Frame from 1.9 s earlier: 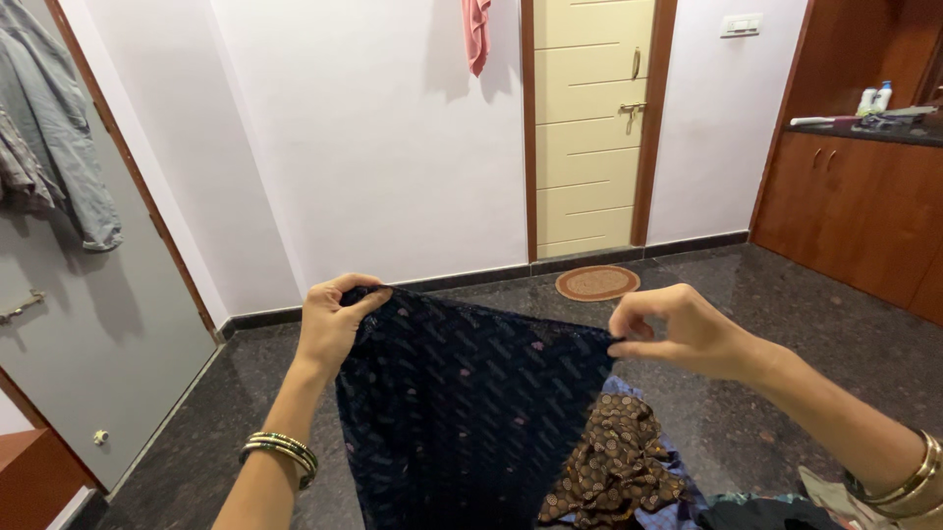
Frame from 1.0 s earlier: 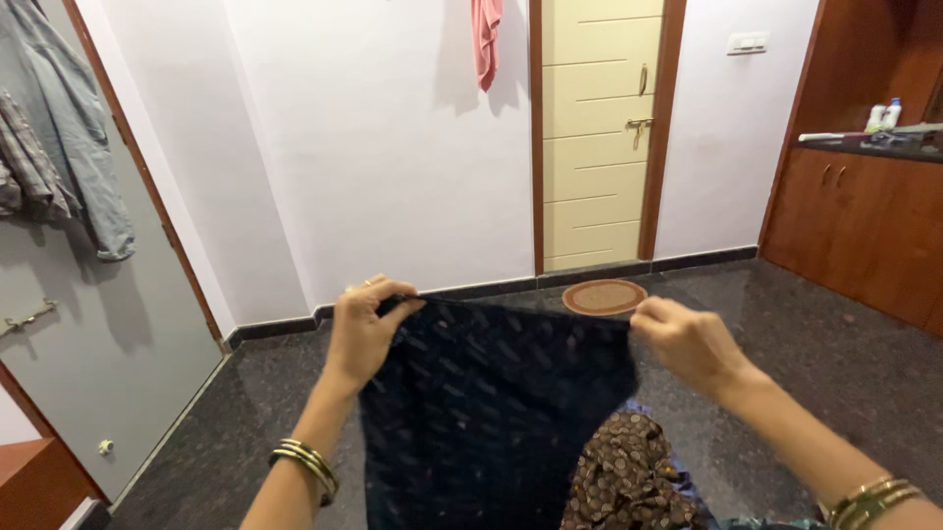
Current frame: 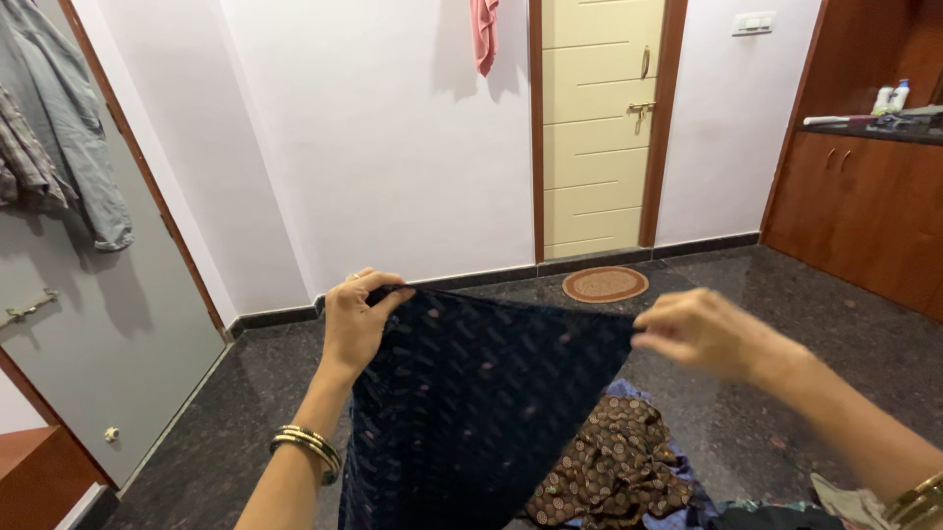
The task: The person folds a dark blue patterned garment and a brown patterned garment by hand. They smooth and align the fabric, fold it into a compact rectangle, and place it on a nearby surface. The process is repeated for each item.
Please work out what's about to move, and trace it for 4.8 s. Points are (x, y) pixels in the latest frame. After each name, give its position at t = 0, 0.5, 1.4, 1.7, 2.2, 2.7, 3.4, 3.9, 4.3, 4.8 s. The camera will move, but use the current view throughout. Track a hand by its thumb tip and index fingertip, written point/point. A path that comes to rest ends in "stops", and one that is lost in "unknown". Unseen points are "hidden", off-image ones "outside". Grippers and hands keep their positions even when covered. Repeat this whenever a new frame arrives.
dark blue patterned garment: (464, 405) (510, 385) (576, 460) (538, 457) outside outside outside outside (552, 501) outside
left hand: (411, 289)/(405, 280) (429, 290)/(424, 282) (450, 356)/(452, 351) (393, 345)/(409, 364) (376, 461)/(419, 457) outside outside outside (382, 464)/(383, 457) outside
right hand: (642, 340)/(635, 335) (686, 277)/(692, 277) (721, 316)/(720, 295) (714, 353)/(727, 335) (759, 484)/(767, 467) outside outside outside (794, 450)/(798, 454) outside

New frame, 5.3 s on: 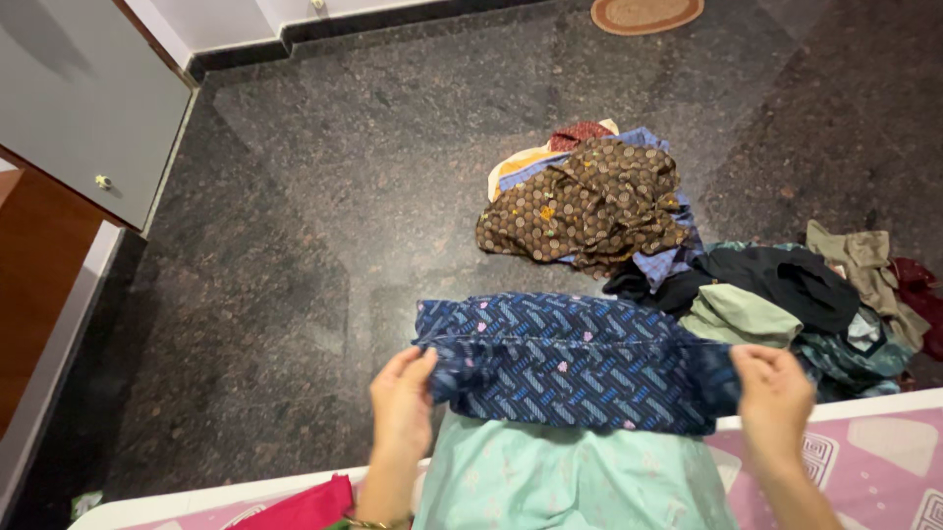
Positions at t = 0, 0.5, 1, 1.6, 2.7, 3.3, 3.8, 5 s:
dark blue patterned garment: (572, 365) (560, 340) (559, 341) (530, 358) (565, 103) (527, 101) (524, 105) (570, 59)
left hand: (434, 355)/(429, 345) (556, 389)/(548, 380) (573, 402)/(555, 382) (515, 395)/(506, 375) outside outside outside outside
right hand: (733, 356)/(736, 353) (574, 396)/(577, 388) (584, 403)/(569, 388) (602, 340)/(576, 337) (767, 25)/outside (756, 11)/outside (710, 54)/(763, 9) outside

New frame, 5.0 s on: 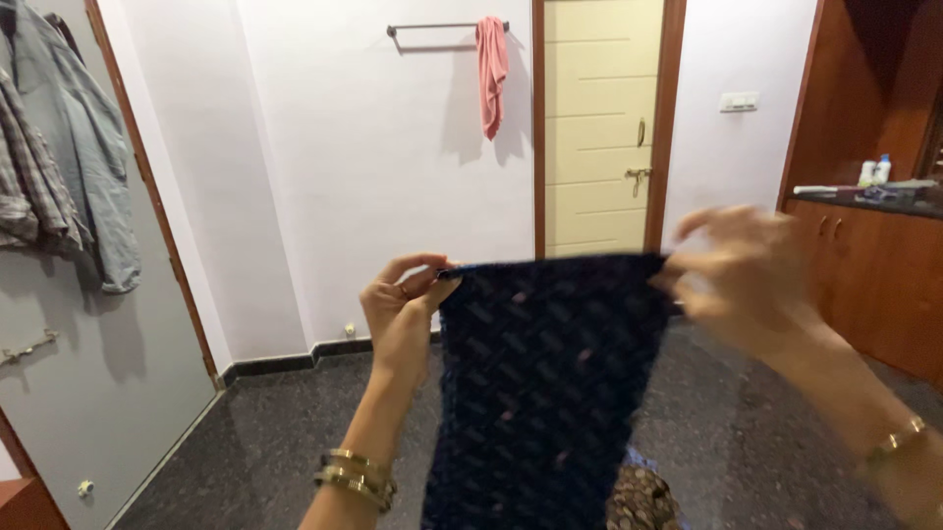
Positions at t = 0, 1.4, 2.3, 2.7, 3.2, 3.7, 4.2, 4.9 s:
dark blue patterned garment: (538, 397) (555, 402) (566, 379) (590, 345) (609, 352) (628, 360) (646, 353) (681, 343)
left hand: (449, 283)/(443, 262) (490, 279)/(487, 262) (519, 413)/(487, 392) (538, 424)/(523, 422) (588, 446)/(571, 441) (574, 447)/(562, 443) (647, 465)/(640, 447) (692, 481)/(688, 448)
right hand: (661, 289)/(674, 282) (609, 321)/(624, 306) (602, 238)/(553, 217) (627, 226)/(607, 204) (647, 221)/(638, 213) (676, 220)/(651, 210) (691, 218)/(663, 204) (714, 201)/(686, 187)

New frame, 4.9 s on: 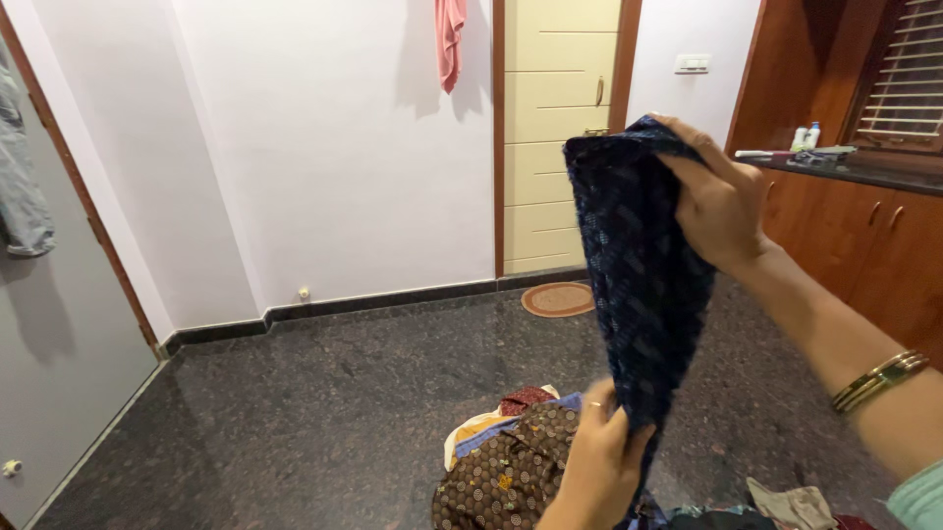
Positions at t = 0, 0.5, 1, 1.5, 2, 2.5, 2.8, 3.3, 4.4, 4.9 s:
dark blue patterned garment: (644, 302) (652, 298) (651, 294) (576, 306) (539, 334) (553, 371) (536, 453) (535, 411) (531, 440) (529, 424)
left hand: (647, 434)/(645, 404) (664, 415)/(659, 378) (598, 367)/(597, 349) (502, 350)/(502, 349) (462, 359)/(459, 347) (478, 325)/(494, 322) (476, 337)/(481, 346) (488, 316)/(491, 299) (492, 355)/(503, 351) (493, 322)/(481, 324)
right hand: (683, 155)/(656, 139) (705, 146)/(674, 129) (755, 136)/(721, 113) (726, 150)/(691, 141) (666, 194)/(611, 176) (567, 286)/(548, 260) (612, 375)/(583, 373) (596, 308)/(585, 315) (571, 330)/(563, 334) (583, 322)/(580, 333)

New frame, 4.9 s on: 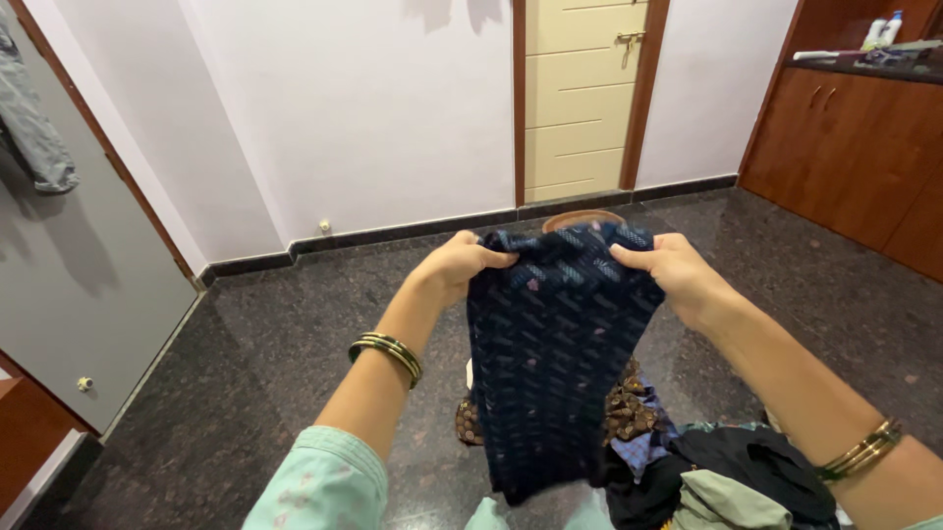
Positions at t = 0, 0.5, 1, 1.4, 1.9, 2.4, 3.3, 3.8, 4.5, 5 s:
dark blue patterned garment: (553, 353) (561, 379) (559, 374) (600, 377) outside outside outside outside outside outside
left hand: (516, 251)/(503, 253) (512, 283)/(499, 267) (510, 253)/(510, 249) (572, 265)/(573, 273) outside outside outside outside outside outside
right hand: (614, 249)/(610, 262) (608, 253)/(600, 261) (614, 259)/(609, 258) (662, 263)/(695, 242) outside outside outside outside outside outside

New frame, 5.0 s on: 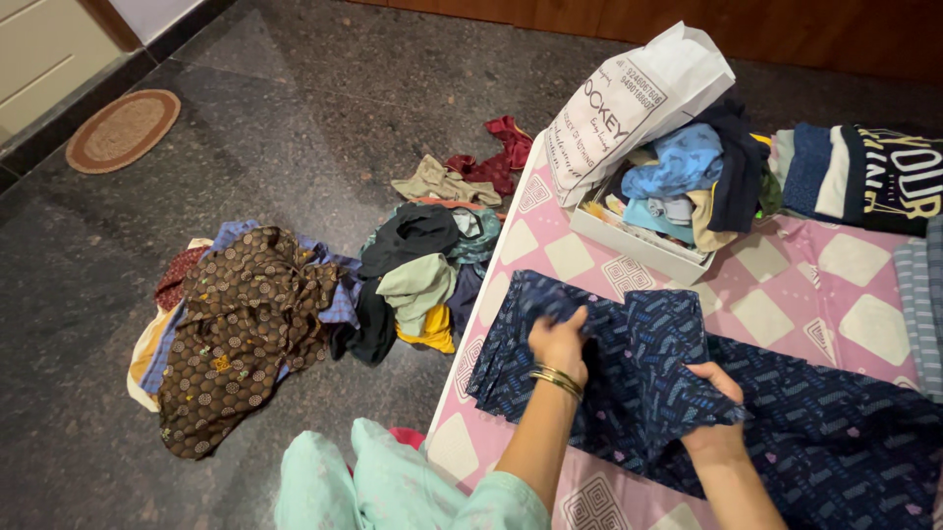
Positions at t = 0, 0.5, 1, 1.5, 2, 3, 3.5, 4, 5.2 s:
dark blue patterned garment: (693, 405) (689, 407) (690, 401) (684, 405) (690, 400) (697, 408) (666, 386) (669, 403) (767, 304)
left hand: (581, 313)/(562, 313) (563, 310)/(552, 306) (532, 355)/(512, 352) (490, 381)/(472, 387) (566, 366)/(512, 381) (472, 343)/(485, 333) (511, 363)/(526, 324) (542, 376)/(539, 301) (516, 238)/(530, 228)
right hand: (696, 367)/(681, 363) (672, 355)/(661, 344) (668, 389)/(657, 361) (666, 389)/(657, 360) (659, 387)/(650, 359) (500, 378)/(510, 321) (818, 412)/(865, 398) (819, 381)/(846, 369) outside

